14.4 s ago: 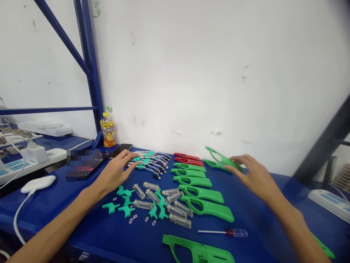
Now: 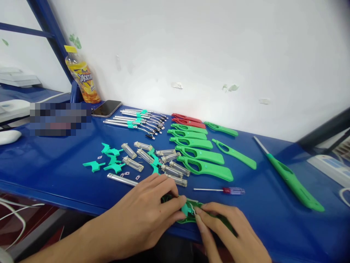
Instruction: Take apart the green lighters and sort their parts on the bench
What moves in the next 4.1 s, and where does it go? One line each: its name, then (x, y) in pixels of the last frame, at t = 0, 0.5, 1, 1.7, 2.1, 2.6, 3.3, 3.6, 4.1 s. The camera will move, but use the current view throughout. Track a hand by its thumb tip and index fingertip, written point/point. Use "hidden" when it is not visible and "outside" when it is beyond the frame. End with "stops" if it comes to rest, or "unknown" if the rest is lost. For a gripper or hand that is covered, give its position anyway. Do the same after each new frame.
metal nozzle tube with teal collar and wires: (129, 182) (129, 181) (126, 177) (122, 176) (123, 177) (124, 177) (125, 177) (124, 177) (121, 176)
left hand: (185, 210)/(186, 209) (183, 209)/(187, 206) (178, 201)/(188, 189) (162, 189)/(177, 191) (160, 190)/(178, 192) (160, 192)/(180, 192) (163, 190)/(180, 190) (162, 190)/(180, 190) (163, 186)/(178, 190)

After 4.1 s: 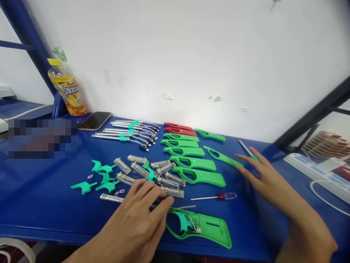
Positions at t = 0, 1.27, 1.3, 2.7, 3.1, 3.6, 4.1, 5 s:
open green lighter body shell: (199, 226) (189, 231) stops
metal nozzle tube with teal collar and wires: (119, 199) (141, 208) stops
clear plastic gas tank: (173, 192) (169, 193) (169, 193) (178, 175) (166, 184) (160, 186) (142, 189) (141, 183)
small metal valve lever: hidden hidden hidden (153, 174) (145, 179) (139, 190) (127, 192) (136, 184)
left hand: (161, 202)/(176, 204) (141, 188)/(143, 198) (141, 187)/(142, 198) (146, 173)/(155, 179) (152, 175)/(148, 183) (153, 179)/(127, 190) (143, 181)/(102, 193) (127, 195)/(105, 192)
right hand: (239, 165)/(235, 156) (173, 194)/(169, 192) (172, 194)/(169, 193) (174, 179)/(177, 178) (167, 186)/(167, 190) (162, 189)/(165, 200) (165, 183)/(155, 201) (162, 179)/(149, 194)

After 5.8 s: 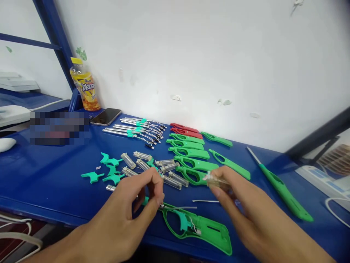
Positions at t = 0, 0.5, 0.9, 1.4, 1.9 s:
open green lighter body shell: (199, 227) (199, 229) (195, 223) stops
metal nozzle tube with teal collar and wires: (143, 200) (123, 192) (118, 191) stops
clear plastic gas tank: (218, 182) (203, 198) (199, 194) (191, 194) (193, 195)
small metal valve lever: (207, 178) (192, 199) (189, 195) (180, 196) (183, 197)
left hand: (164, 189)/(156, 203) (171, 227)/(182, 208) (167, 222)/(175, 208) (173, 196)/(178, 202) (171, 193)/(180, 195)
right hand: (211, 188)/(209, 192) (198, 203)/(199, 210) (193, 195)/(195, 206) (183, 195)/(185, 205) (185, 196)/(183, 206)

